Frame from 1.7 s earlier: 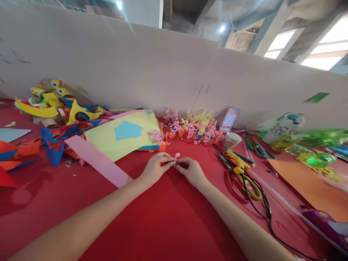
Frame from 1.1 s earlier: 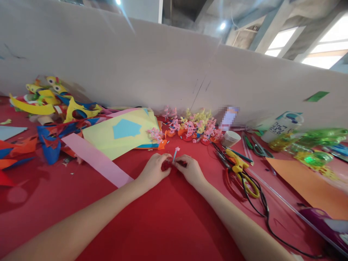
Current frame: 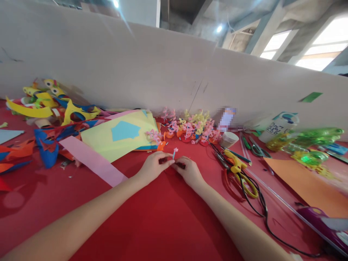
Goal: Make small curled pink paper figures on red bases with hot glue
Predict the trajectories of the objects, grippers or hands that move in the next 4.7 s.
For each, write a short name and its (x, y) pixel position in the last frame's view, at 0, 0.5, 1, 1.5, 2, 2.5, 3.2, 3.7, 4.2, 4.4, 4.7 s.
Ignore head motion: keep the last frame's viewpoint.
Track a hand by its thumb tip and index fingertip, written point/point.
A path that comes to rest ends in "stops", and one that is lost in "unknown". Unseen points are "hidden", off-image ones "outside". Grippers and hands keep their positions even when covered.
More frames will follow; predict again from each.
left hand: (173, 161)/(174, 158) (175, 159)/(176, 160) (174, 159)/(175, 160) (174, 160)/(175, 160) (174, 159)/(175, 161) (174, 159)/(175, 161) (174, 159)/(174, 160) (168, 153)/(171, 152) (154, 146)/(153, 148) (152, 146)/(150, 141) (144, 137)/(145, 135)
right hand: (173, 164)/(172, 167) (174, 163)/(171, 165) (176, 165)/(172, 166) (175, 166)/(172, 166) (174, 165)/(171, 166) (174, 165)/(172, 166) (174, 165)/(172, 165) (180, 160)/(177, 161) (180, 161)/(178, 161) (180, 161)/(178, 160) (185, 162)/(183, 157)

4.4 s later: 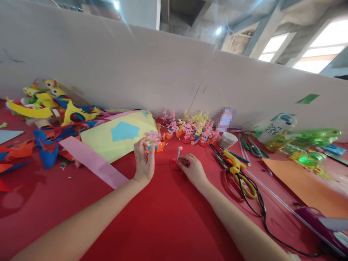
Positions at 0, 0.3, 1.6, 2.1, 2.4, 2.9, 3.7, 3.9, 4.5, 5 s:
long pink paper strip: (95, 161) (95, 161) (132, 193) (138, 189) (137, 191) (134, 193) (140, 189) (141, 189) (144, 188) (145, 188)
left hand: (151, 146)/(150, 141) (143, 137)/(145, 135) (136, 208)/(150, 198) (149, 204)/(151, 194) (149, 201)/(153, 195) (149, 198)/(151, 199) (141, 191)/(146, 186) (141, 190)/(146, 185) (144, 190)/(150, 189) (140, 193)/(152, 197)
right hand: (179, 162)/(177, 161) (184, 163)/(183, 157) (158, 203)/(159, 196) (161, 201)/(161, 196) (162, 196)/(161, 195) (167, 197)/(165, 197) (180, 189)/(180, 191) (180, 187)/(182, 191) (181, 187)/(184, 190) (188, 186)/(183, 186)

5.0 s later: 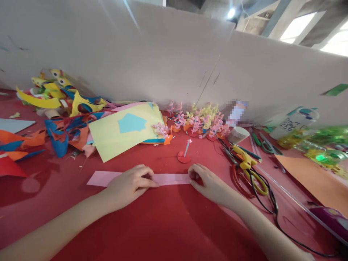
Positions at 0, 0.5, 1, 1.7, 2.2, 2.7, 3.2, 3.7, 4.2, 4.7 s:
long pink paper strip: (153, 179) (153, 178) (153, 178) (164, 190) (157, 190) (156, 190) (155, 190) (163, 185) stops
left hand: (148, 183)/(159, 188) (148, 184)/(160, 187) (148, 184)/(159, 187) (165, 193)/(172, 195) (147, 197)/(146, 196) (143, 193)/(146, 191) (142, 193)/(144, 193) (150, 190)/(152, 189) (150, 190)/(152, 188) (137, 193)/(140, 191)
right hand: (195, 179)/(191, 178) (174, 197)/(163, 184) (188, 187)/(184, 190) (175, 190)/(173, 192) (174, 191)/(173, 193) (175, 191)/(173, 193) (173, 197)/(154, 197) (177, 198)/(165, 191) (166, 205)/(156, 195) (166, 202)/(156, 195)

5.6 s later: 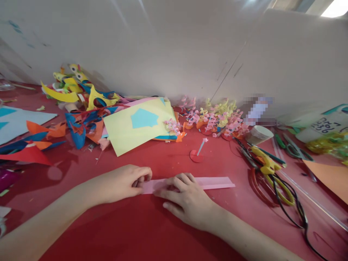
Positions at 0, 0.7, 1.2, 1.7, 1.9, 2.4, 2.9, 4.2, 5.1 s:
long pink paper strip: (175, 185) (175, 186) (176, 186) (183, 184) (186, 189) (194, 193) (189, 188) (185, 196) (183, 186)
left hand: (144, 189)/(146, 187) (153, 192)/(146, 184) (140, 191)/(142, 183) (130, 187)/(140, 186) (141, 184)/(141, 188) (160, 166)/(176, 162) (191, 175)/(189, 175) (189, 182)/(183, 185) (176, 164)/(173, 171)
right hand: (164, 204)/(155, 195) (164, 204)/(152, 193) (164, 203)/(153, 193) (166, 201)/(153, 192) (169, 194)/(156, 187) (195, 176)/(193, 173) (199, 163)/(198, 163) (195, 161)/(196, 167) (188, 173)/(188, 180)

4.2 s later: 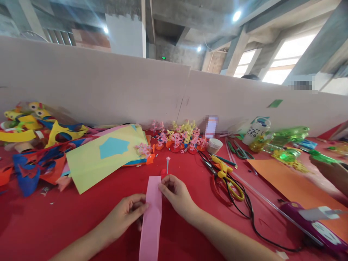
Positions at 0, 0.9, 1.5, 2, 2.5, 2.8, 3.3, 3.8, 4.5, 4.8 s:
long pink paper strip: (152, 221) (149, 211) (149, 200) (126, 173) (129, 178) (130, 178) (130, 179) (130, 178) (126, 174) (113, 166)
scissors with yellow and red handles: (221, 178) (221, 178) (221, 178) (221, 178) (221, 178) (221, 178) (221, 178) (195, 181) (206, 159) (172, 200)
yellow hot glue gun: (222, 167) (222, 167) (222, 167) (222, 167) (221, 166) (219, 163) (215, 161) (218, 168) stops
left hand: (154, 205)/(151, 211) (142, 190)/(141, 198) (145, 192)/(145, 197) (127, 174)/(123, 179) (129, 176)/(129, 174) (129, 176)/(129, 176) (130, 176)/(130, 176) (129, 175)/(130, 174) (124, 170)/(122, 166) (111, 163)/(105, 162)
right hand: (158, 183)/(163, 188) (151, 196)/(156, 203) (154, 193)/(157, 200) (194, 187)/(195, 191) (213, 185)/(214, 188) (218, 163)/(220, 170) (207, 166)/(212, 173) (197, 191)/(204, 185) (207, 157)/(191, 171) (166, 196)/(174, 215)

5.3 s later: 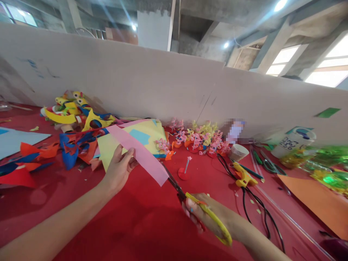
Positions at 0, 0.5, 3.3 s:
left hand: (137, 149)/(132, 145) (138, 150)/(134, 147) (150, 160)/(145, 148)
right hand: (185, 200)/(193, 221) (184, 201)/(195, 219) (188, 208)/(194, 216)

